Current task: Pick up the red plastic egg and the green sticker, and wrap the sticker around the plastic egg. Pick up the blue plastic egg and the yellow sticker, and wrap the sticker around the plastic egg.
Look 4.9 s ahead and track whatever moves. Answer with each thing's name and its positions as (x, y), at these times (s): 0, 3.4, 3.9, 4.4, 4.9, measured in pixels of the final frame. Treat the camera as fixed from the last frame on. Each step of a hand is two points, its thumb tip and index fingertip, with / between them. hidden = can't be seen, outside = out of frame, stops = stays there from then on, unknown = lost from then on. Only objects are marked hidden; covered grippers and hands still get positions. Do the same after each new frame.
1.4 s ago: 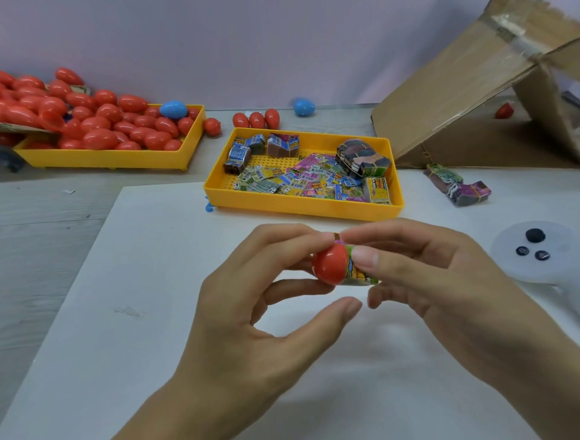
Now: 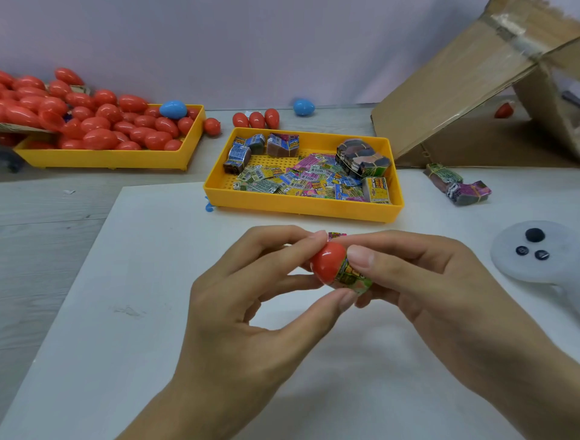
red plastic egg: (332, 263) (334, 272) (325, 247) outside hidden
green sticker: (354, 278) (344, 260) (330, 245) (574, 1) hidden
left hand: (342, 291)/(336, 231) (353, 298)/(343, 237) (292, 229)/(339, 261) (267, 218)/(319, 252) (218, 188)/(239, 204)
right hand: (361, 266)/(327, 245) (339, 287)/(320, 245) (331, 264)/(320, 206) outside (290, 254)/(278, 247)

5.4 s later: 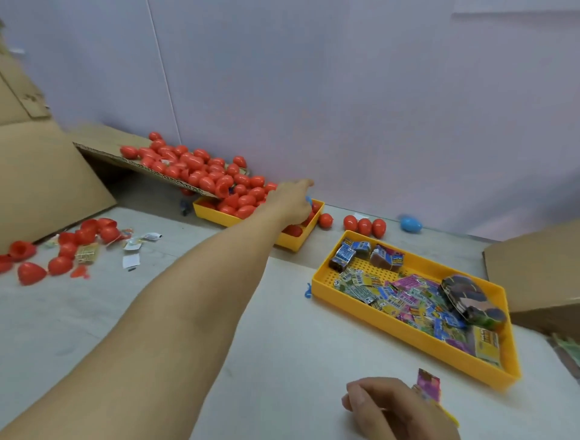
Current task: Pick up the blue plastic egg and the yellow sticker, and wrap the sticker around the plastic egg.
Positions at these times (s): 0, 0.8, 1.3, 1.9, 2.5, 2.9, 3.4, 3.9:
blue plastic egg: (308, 199) (400, 337) (441, 390) (436, 391) (427, 377) (434, 382) (403, 358) (368, 327)
left hand: (300, 201)/(311, 181) (440, 359)/(421, 334) (424, 416)/(471, 365) (426, 361)/(437, 401) (412, 352)/(434, 380) (446, 428)/(457, 354) (405, 371)/(435, 315) (364, 303)/(390, 321)
right hand: (335, 400)/(334, 399) (393, 405)/(436, 328) (441, 414)/(463, 354) (472, 420)/(449, 359) (467, 438)/(455, 341) (476, 367)/(452, 434) (451, 395)/(434, 395) (452, 402)/(445, 381)

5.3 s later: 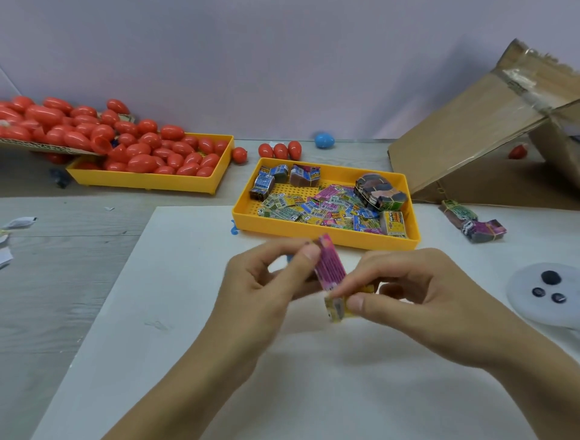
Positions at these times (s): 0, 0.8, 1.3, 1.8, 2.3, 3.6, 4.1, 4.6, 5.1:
blue plastic egg: (291, 259) (314, 257) (312, 262) (304, 254) (309, 276) (302, 264) (297, 264) (292, 232) (298, 239)
yellow sticker: (343, 305) (346, 266) (341, 262) (339, 259) (332, 310) (335, 284) (323, 276) (346, 270) (349, 259)
pink sticker: (329, 263) (314, 318) stops
left hand: (327, 251)/(328, 255) (337, 262)/(345, 279) (335, 280)/(335, 281) (328, 268)/(332, 263) (326, 304)/(327, 299) (340, 292)/(335, 289) (327, 288)/(327, 291) (331, 271)/(328, 257) (346, 269)/(338, 254)
right hand: (348, 303)/(331, 298) (354, 278)/(348, 278) (348, 282)/(341, 288) (348, 284)/(347, 250) (340, 317)/(310, 274) (345, 282)/(357, 265) (342, 295)/(323, 293) (352, 273)/(346, 271) (359, 261)/(349, 258)

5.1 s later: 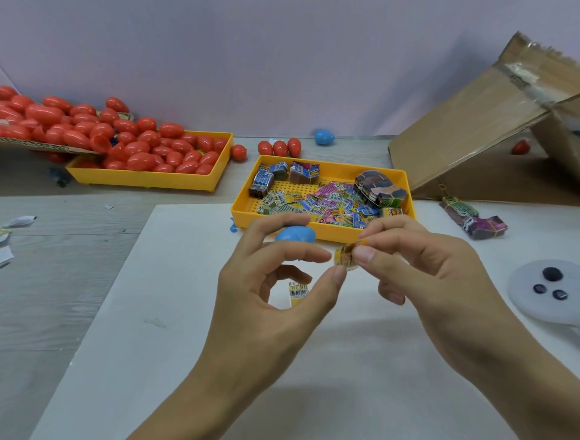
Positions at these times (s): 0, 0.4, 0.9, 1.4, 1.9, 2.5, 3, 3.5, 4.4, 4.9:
blue plastic egg: (295, 237) (302, 243) (319, 253) (318, 255) (317, 258) (314, 252) (307, 250) (316, 256) (335, 261) (340, 261)
yellow sticker: (345, 257) (340, 257) (359, 241) (349, 250) (345, 255) (345, 252) (339, 251) (349, 258) (365, 275) (368, 272)
left hand: (344, 266)/(335, 251) (343, 271)/(340, 262) (333, 272)/(344, 244) (339, 277)/(334, 235) (341, 276)/(337, 236) (330, 260)/(329, 230) (322, 258)/(322, 229) (327, 267)/(330, 231) (344, 280)/(339, 236) (350, 285)/(339, 229)
right hand: (357, 258)/(347, 255) (360, 268)/(339, 266) (379, 241)/(367, 239) (359, 250)/(357, 245) (354, 257)/(352, 251) (353, 258)/(350, 255) (360, 253)/(356, 244) (366, 255)/(353, 247) (361, 267)/(338, 244) (372, 255)/(334, 241)

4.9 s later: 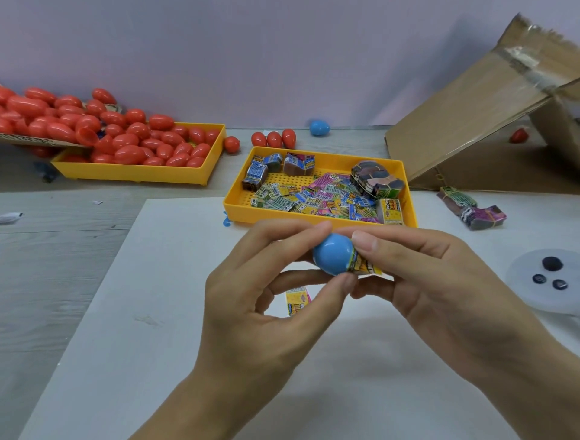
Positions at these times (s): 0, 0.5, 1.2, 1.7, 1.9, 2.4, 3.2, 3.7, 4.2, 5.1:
yellow sticker: (364, 265) (361, 266) (357, 257) (364, 268) (362, 272) (360, 245) (360, 254) (347, 252) (356, 258) (349, 270)
left hand: (345, 279)/(333, 220) (345, 270)/(329, 214) (339, 268)/(326, 214) (344, 278)/(337, 220) (343, 278)/(340, 222) (333, 273)/(336, 222) (324, 259)/(331, 225) (333, 262)/(331, 225) (333, 261)/(336, 216) (336, 262)/(340, 231)
right hand: (368, 247)/(329, 233) (345, 256)/(326, 232) (376, 232)/(335, 219) (366, 246)/(333, 240) (362, 248)/(336, 240) (360, 266)/(346, 221) (341, 266)/(342, 217) (330, 268)/(339, 227) (366, 243)/(334, 240) (351, 248)/(325, 242)

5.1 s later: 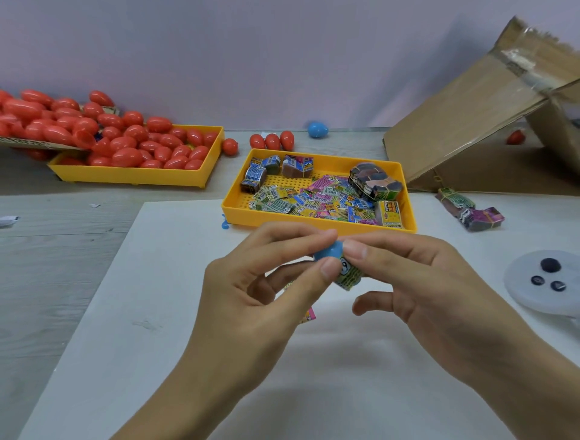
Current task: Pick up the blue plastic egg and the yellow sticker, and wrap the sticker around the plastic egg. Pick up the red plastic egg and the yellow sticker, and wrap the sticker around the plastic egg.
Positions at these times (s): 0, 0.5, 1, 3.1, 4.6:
yellow sticker: (348, 274) (344, 257) (331, 247) hidden hidden
left hand: (336, 266)/(339, 235) (341, 259)/(333, 231) (324, 261)/(331, 222) unknown
right hand: (350, 252)/(324, 246) (361, 235)/(327, 238) (361, 248)/(334, 250) unknown

